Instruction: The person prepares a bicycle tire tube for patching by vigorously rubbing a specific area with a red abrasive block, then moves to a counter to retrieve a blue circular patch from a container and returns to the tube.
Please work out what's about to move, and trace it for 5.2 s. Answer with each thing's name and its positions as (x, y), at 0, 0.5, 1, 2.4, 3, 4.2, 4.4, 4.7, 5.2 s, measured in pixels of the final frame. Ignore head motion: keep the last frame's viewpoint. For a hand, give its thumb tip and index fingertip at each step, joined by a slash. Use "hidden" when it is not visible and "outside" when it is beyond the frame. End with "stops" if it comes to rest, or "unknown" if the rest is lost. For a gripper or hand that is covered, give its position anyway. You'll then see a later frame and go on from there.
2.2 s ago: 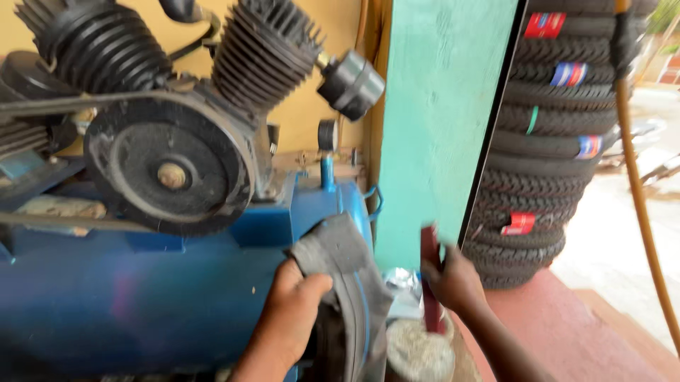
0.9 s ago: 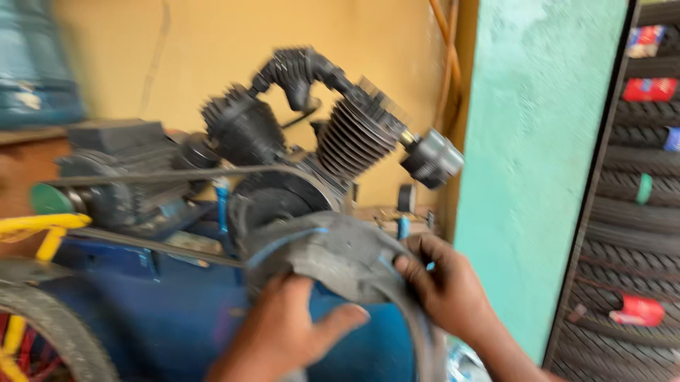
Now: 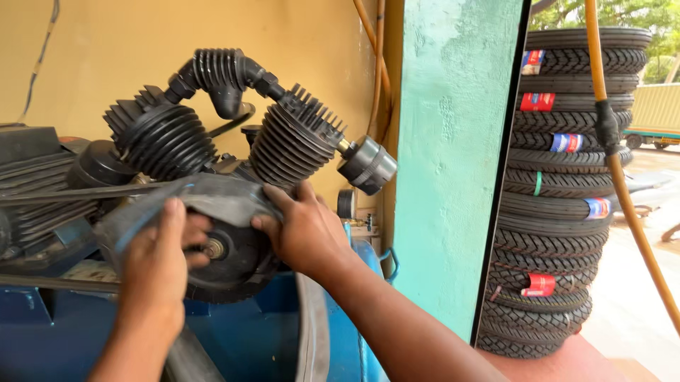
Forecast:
grey rubber inner tube: (212, 197) (206, 181) (215, 170) (220, 129) outside hidden hidden hidden hidden
left hand: (183, 205)/(206, 222) (208, 171)/(211, 210) (200, 199)/(203, 229) (202, 184)/(211, 203) outside (642, 36)/(617, 41) (623, 63)/(607, 63) (598, 63)/(591, 56) (528, 74)/(522, 65)
right hand: (258, 219)/(271, 186) (273, 212)/(285, 193) (260, 206)/(275, 180) (322, 43)/(325, 84) outside outside (665, 16)/(639, 23) (661, 34)/(643, 28) (571, 66)/(568, 60)

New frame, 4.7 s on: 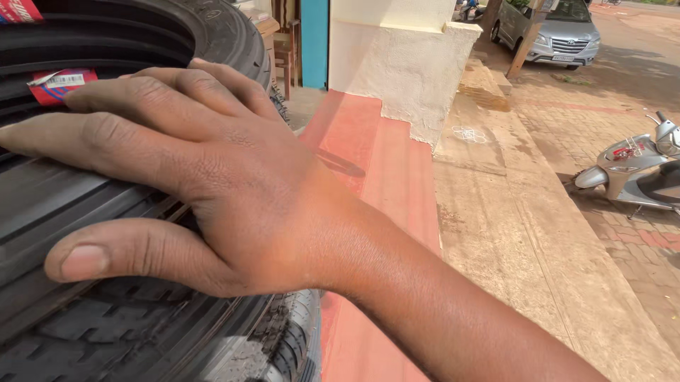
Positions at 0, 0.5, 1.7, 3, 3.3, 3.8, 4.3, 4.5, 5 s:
left hand: (165, 181)/(122, 160) (273, 65)/(260, 36) outside outside outside/(42, 2) (51, 2)/(49, 9) outside outside outside
right hand: (133, 249)/(88, 160) (340, 78)/(321, 62) outside outside (56, 6)/(58, 12) (12, 19)/outside outside outside outside

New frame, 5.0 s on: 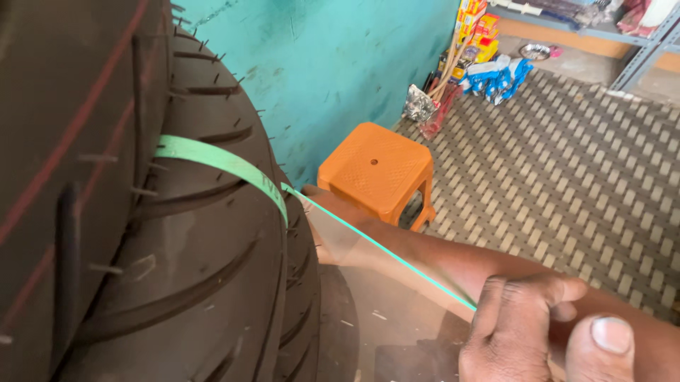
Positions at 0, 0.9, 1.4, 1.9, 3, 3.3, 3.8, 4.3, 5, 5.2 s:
translucent plastic box with hinged lid: hidden (369, 233) outside hidden hidden hidden hidden hidden hidden hidden
left hand: (589, 322)/(565, 299) (634, 346)/(587, 315) (637, 323)/(570, 251) outside unknown
right hand: (291, 258)/(268, 237) (408, 214)/(414, 180) outside unknown

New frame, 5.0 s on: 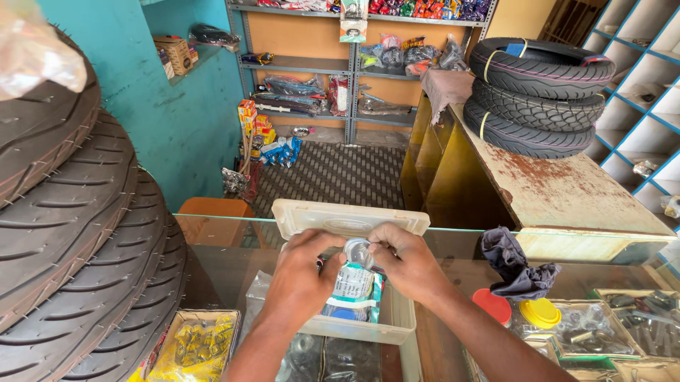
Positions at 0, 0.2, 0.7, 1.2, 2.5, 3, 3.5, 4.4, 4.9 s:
translucent plastic box with hinged lid: (345, 281) (345, 281) (345, 281) (345, 281) (341, 296) (348, 316) (331, 211) (182, 272) hidden
teal printed patch packet: (353, 291) (351, 290) (351, 290) (351, 290) hidden (351, 300) (343, 204) hidden hidden
blue round tire patch: (359, 253) (357, 251) (350, 245) (353, 243) (361, 277) (421, 256) (355, 237) (273, 213) outside
left hand: (340, 253)/(337, 236) (347, 252)/(342, 243) (341, 245)/(335, 249) (343, 248)/(337, 241) (314, 299)/(298, 256) (313, 337)/(306, 277) (261, 243)/(251, 222) (239, 282)/(231, 277) outside
right hand: (373, 249)/(371, 247) (369, 246)/(367, 241) (355, 258)/(357, 231) (356, 256)/(355, 227) (366, 262)/(358, 262) (418, 264)/(420, 253) (387, 195)/(384, 199) (278, 220)/(274, 211) outside

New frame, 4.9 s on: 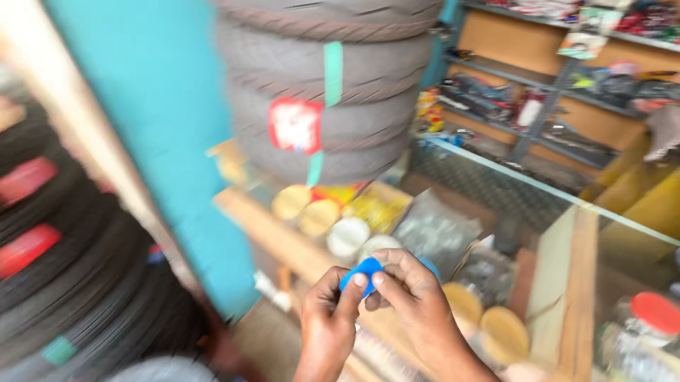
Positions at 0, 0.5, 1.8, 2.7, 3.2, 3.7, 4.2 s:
blue round tire patch: (361, 277) outside outside outside outside outside (88, 9)
left hand: (359, 278)/(360, 292) outside outside outside outside outside (88, 10)/(90, 14)
right hand: (375, 278)/(372, 262) outside outside outside outside outside (82, 6)/(86, 8)

